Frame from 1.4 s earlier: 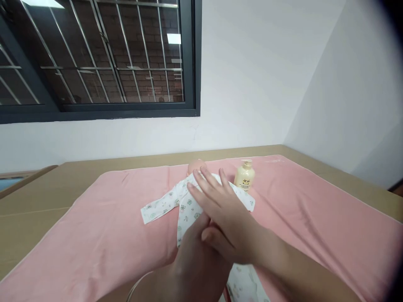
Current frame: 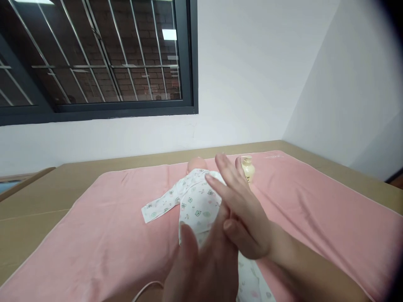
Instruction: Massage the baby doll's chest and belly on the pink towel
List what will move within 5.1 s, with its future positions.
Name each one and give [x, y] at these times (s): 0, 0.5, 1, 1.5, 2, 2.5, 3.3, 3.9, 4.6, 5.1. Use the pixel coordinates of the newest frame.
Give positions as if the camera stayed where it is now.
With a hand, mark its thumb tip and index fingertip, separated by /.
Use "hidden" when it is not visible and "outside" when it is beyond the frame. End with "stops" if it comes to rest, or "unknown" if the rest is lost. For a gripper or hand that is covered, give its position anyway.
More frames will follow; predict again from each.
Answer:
left hand: [186, 210]/[236, 196] [136, 189]/[199, 171] [153, 176]/[192, 166] [166, 184]/[222, 173] [191, 173]/[221, 173] [195, 178]/[219, 178] [191, 175]/[215, 175] [196, 176]/[228, 176] [194, 175]/[224, 177] [193, 174]/[220, 175]
right hand: [221, 226]/[210, 177] [186, 282]/[173, 232] outside [213, 206]/[200, 170] [236, 156]/[236, 136] [239, 152]/[237, 134] [231, 157]/[229, 141] [228, 159]/[225, 143] [229, 158]/[225, 144] [225, 160]/[220, 148]

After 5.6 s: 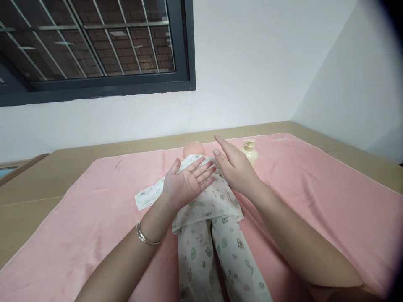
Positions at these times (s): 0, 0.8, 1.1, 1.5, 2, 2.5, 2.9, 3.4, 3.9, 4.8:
left hand: [181, 157]/[203, 156] [173, 156]/[191, 152] [174, 162]/[185, 159] [181, 162]/[193, 159] [185, 155]/[191, 152] [183, 165]/[188, 160] [186, 167]/[191, 161] [196, 171]/[194, 162] [189, 170]/[189, 161] [199, 178]/[202, 167]
right hand: [214, 150]/[212, 135] [205, 159]/[203, 143] [203, 158]/[193, 158] [205, 156]/[195, 158] [199, 170]/[192, 162] [193, 177]/[194, 163] [203, 166]/[205, 158] [200, 165]/[197, 158] [195, 181]/[192, 167] [200, 165]/[196, 159]

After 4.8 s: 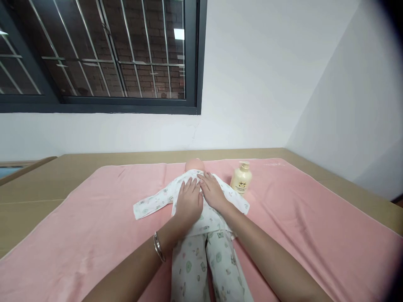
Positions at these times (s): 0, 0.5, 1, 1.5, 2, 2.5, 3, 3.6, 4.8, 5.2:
left hand: [198, 193]/[202, 182] [189, 184]/[189, 175] [193, 187]/[196, 181] [190, 183]/[190, 175] [193, 187]/[193, 181] [190, 183]/[191, 176] [190, 184]/[191, 177] [193, 188]/[192, 181] [192, 187]/[189, 178] [193, 188]/[193, 181]
right hand: [201, 180]/[197, 175] [194, 193]/[194, 181] [199, 185]/[203, 177] [195, 191]/[196, 181] [199, 186]/[199, 178] [197, 190]/[196, 183] [198, 186]/[197, 176] [199, 186]/[200, 175] [200, 187]/[198, 180] [199, 187]/[197, 177]

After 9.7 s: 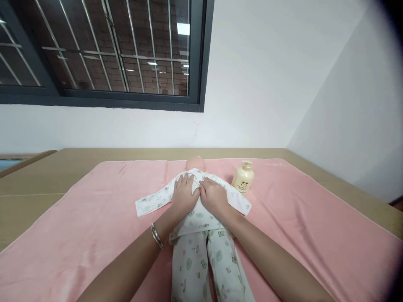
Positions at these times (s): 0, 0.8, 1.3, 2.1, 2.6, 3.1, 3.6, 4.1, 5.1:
right hand: [202, 186]/[198, 182] [203, 187]/[198, 177] [203, 183]/[199, 176] [199, 191]/[199, 181] [202, 183]/[201, 173] stops

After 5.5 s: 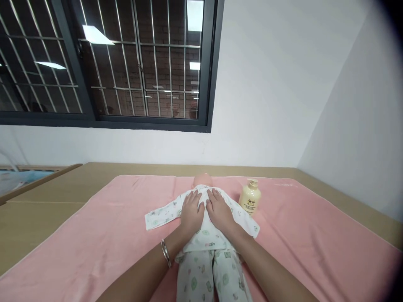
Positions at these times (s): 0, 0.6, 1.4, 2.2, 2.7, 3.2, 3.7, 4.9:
baby doll in white patterned pajamas: [205, 229] [204, 228] [205, 228] [204, 227] [204, 225] [205, 226] [214, 224] [214, 224]
left hand: [201, 202]/[202, 193] [200, 201]/[201, 191] [200, 202]/[202, 194] [200, 201]/[200, 192] [199, 200]/[200, 192] [200, 201]/[202, 192] [206, 198]/[206, 188] [202, 162]/[204, 156]
right hand: [209, 199]/[208, 189] [208, 203]/[206, 201] [208, 201]/[205, 191] [207, 200]/[205, 191] [207, 200]/[204, 190] [208, 200]/[205, 191] [234, 183]/[230, 171] [203, 206]/[201, 189]

